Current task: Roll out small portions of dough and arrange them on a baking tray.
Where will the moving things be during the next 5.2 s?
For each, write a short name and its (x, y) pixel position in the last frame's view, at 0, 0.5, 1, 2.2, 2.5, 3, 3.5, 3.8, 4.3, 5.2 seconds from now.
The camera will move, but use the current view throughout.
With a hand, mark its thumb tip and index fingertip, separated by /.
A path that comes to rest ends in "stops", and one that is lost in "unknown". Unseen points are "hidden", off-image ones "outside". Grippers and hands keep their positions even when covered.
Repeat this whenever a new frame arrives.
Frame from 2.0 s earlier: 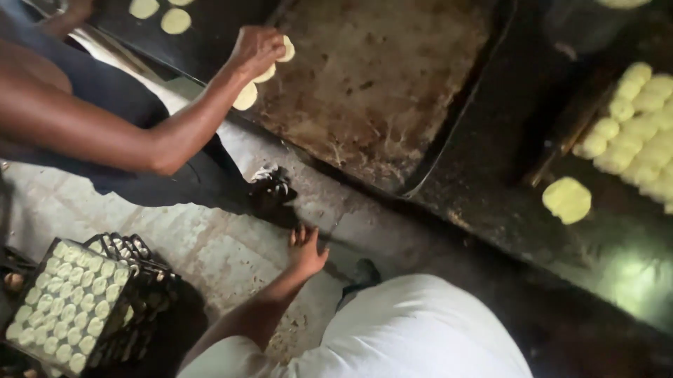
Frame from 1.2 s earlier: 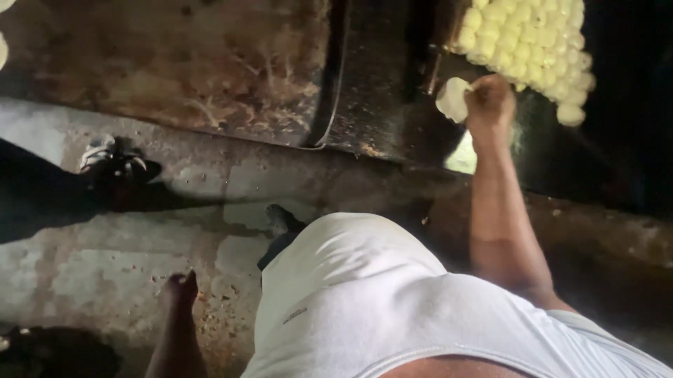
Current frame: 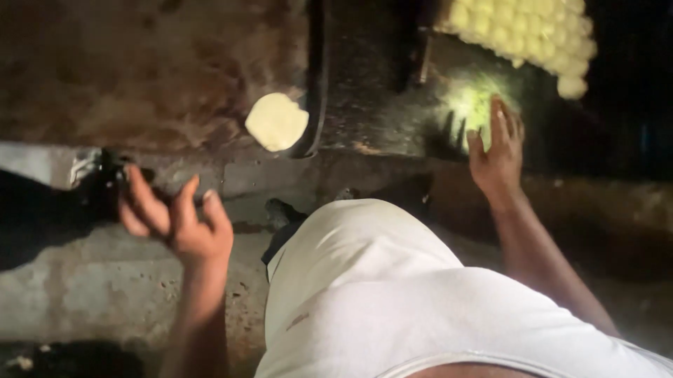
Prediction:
dark wooden rolling pin: (431, 16) (431, 16) outside (472, 121) (477, 102) (450, 147) (412, 141) (405, 147) (422, 137) (424, 90)
pale dough portion: (571, 86) (562, 71) (547, 116) (562, 106) (562, 106) (518, 119) (331, 42) (258, 86) stops
left hand: (212, 186)/(188, 174) (408, 63)/(401, 19) (395, 20)/outside (445, 135)/(452, 92) (467, 109)/(456, 74) (427, 158)/(454, 125) (407, 151)/(415, 113) (405, 140)/(403, 120) (397, 142)/(404, 123) (400, 119)/(394, 84)
right hand: (473, 130)/(487, 104) (564, 88)/(569, 66) (521, 125)/(547, 87) (585, 104)/(593, 90) (571, 82)/(569, 74) (507, 118)/(516, 108) (384, 34)/outside (322, 52)/(260, 23) (388, 16)/outside (462, 171)/(478, 135)

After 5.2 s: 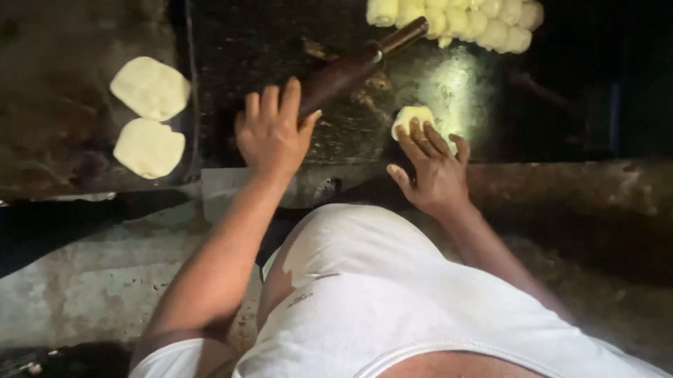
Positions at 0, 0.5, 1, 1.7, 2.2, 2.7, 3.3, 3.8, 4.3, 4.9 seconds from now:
dark wooden rolling pin: (331, 82) (385, 75) (365, 147) (327, 143) (322, 142) (321, 141) (321, 93) (379, 90) (364, 143) (324, 147)
pale dough portion: (413, 124) (399, 109) (399, 109) (110, 57) (136, 47) (152, 54) stops
pale dough portion: hidden hidden hidden hidden hidden (389, 18) (404, 124) (159, 8) stops
left hand: (315, 116)/(294, 79) (368, 72)/(353, 46) (342, 160)/(354, 126) (312, 146)/(311, 125) (313, 161)/(308, 125) (311, 161)/(297, 124) (304, 122)/(282, 88) (358, 91)/(336, 68) (343, 159)/(358, 125) (301, 151)/(309, 133)
right hand: (395, 165)/(404, 125) (483, 63)/(481, 67) (424, 105)/(427, 88) (162, 45)/(129, 48) (104, 18)/(128, 40) (392, 26)/(386, 6) (384, 167)/(394, 116) (473, 71)/(469, 77) (431, 113)/(431, 104) outside

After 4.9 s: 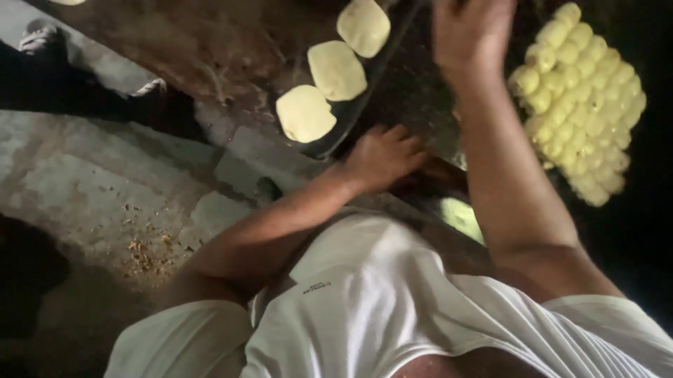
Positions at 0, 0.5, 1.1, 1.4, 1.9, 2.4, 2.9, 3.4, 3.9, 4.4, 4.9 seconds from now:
dark wooden rolling pin: (431, 171) (430, 172) (439, 136) (448, 124) (494, 147) (455, 174) (432, 161) (419, 158) (440, 145) (461, 123) (480, 147)
pale dough portion: hidden hidden (530, 172) (490, 182) (492, 173) (488, 169) (460, 2) hidden hidden hidden hidden
pale dough portion: hidden hidden hidden hidden hidden hidden hidden hidden (561, 149) (505, 187) (499, 179)
left hand: (407, 163)/(426, 153) (408, 167)/(422, 150) (414, 150)/(423, 113) (419, 140)/(429, 104) (488, 135)/(485, 110) (428, 178)/(461, 154) (402, 162)/(423, 135) (398, 158)/(409, 139) (411, 160)/(423, 124) (431, 140)/(440, 104) (483, 138)/(479, 110)
right hand: (444, 7)/outside (483, 73)/(471, 59) (527, 182)/(546, 164) (465, 208)/(496, 177) (560, 175)/(560, 178) (506, 172)/(515, 164) outside (449, 61)/(438, 50) (561, 151)/(571, 137) (471, 209)/(498, 181) (547, 173)/(546, 173)

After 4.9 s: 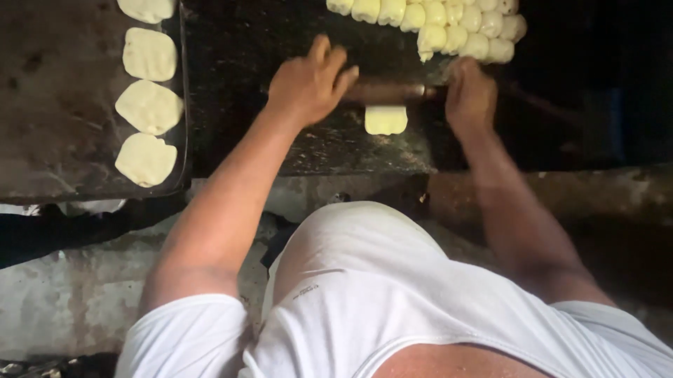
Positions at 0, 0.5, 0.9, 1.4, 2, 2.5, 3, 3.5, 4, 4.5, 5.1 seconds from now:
dark wooden rolling pin: (368, 91) (360, 144) (329, 148) (284, 143) (318, 139) (334, 112) (339, 111) (407, 96) (390, 157) (350, 140) hidden
pale dough portion: (386, 118) (386, 118) (353, 106) hidden hidden hidden hidden hidden hidden hidden hidden
pale dough portion: hidden hidden hidden hidden hidden (450, 113) (425, 127) (420, 131) (428, 127) (293, 105) (71, 177)
left hand: (356, 85)/(340, 58) (340, 161)/(351, 122) (309, 165)/(303, 127) (277, 161)/(263, 135) (304, 163)/(289, 126) (318, 137)/(295, 104) (321, 137)/(301, 104) (396, 82)/(376, 64) (365, 163)/(381, 132) (331, 162)/(324, 122) (319, 147)/(306, 116)
right hand: (456, 74)/(454, 75) (422, 113)/(424, 107) (365, 89)/(358, 68) outside outside (446, 127)/(453, 96) (403, 168)/(412, 127) (504, 88)/(504, 92) (441, 121)/(449, 106) (320, 77)/(308, 45) (106, 178)/(66, 139)

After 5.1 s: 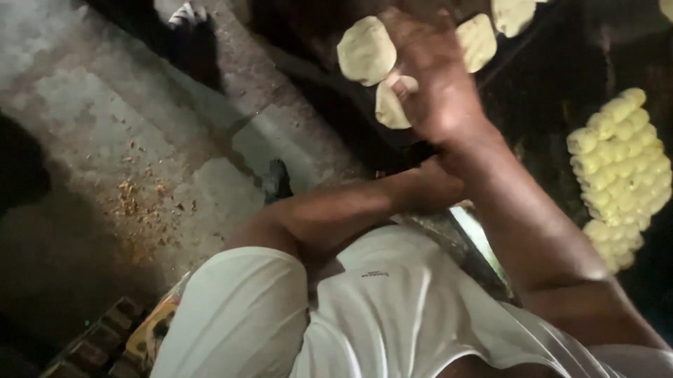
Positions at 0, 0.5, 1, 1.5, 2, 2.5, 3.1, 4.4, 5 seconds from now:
dark wooden rolling pin: hidden hidden (482, 199) (509, 178) (505, 207) (492, 228) (472, 213) (503, 207) (517, 174)
pale dough portion: (366, 50) (315, 51) (373, 73) stops
pale dough portion: hidden hidden (609, 220) (609, 258) (623, 268) (623, 268) (544, 234) (411, 44) (411, 44)
pale dough portion: hidden hidden hidden hidden hidden hidden hidden (587, 226) (522, 233)
left hand: (469, 186)/(480, 159) (456, 176)/(469, 157) (456, 202)/(481, 174) (481, 186)/(494, 158) (482, 205)/(503, 174) (487, 231)/(520, 208) (453, 221)/(485, 200) (478, 209)/(501, 179) (489, 182)/(509, 155)
right hand: (381, 76)/(385, 20) (312, 73)/(316, 11) (555, 216)/(564, 205) (517, 247)/(538, 223) (541, 256)/(531, 255) (529, 269)/(526, 271) (529, 228)/(538, 218) (584, 236)/(585, 225) (493, 250)/(524, 228)

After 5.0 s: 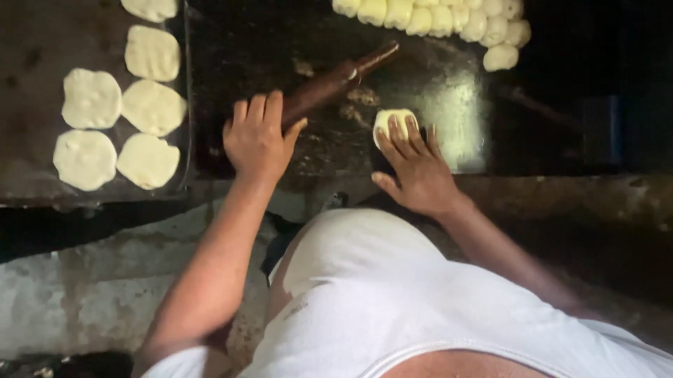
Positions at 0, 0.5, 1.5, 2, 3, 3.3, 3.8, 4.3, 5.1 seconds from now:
dark wooden rolling pin: (313, 94) (368, 108) (314, 149) (315, 156) (326, 100) (335, 93) (386, 103) (380, 171) (319, 154)
pale dough portion: (394, 127) (376, 136) (238, 84) (126, 48) stops
pale dough portion: (501, 58) (501, 58) (501, 58) (501, 58) (425, 119) (419, 122) (409, 125) (416, 127) (89, 2)
left hand: (303, 125)/(278, 93) (351, 93)/(334, 70) (309, 156)/(301, 123) (298, 152)/(294, 135) (311, 130)/(288, 97) (317, 124)/(298, 94) (368, 107)/(349, 84) (352, 177)/(371, 150) (307, 171)/(301, 139)
right hand: (378, 171)/(386, 125) (460, 75)/(457, 80) (220, 54)/(208, 33) outside (408, 130)/(430, 88) (396, 166)/(401, 127) (476, 61)/(474, 57) (430, 121)/(436, 113) outside

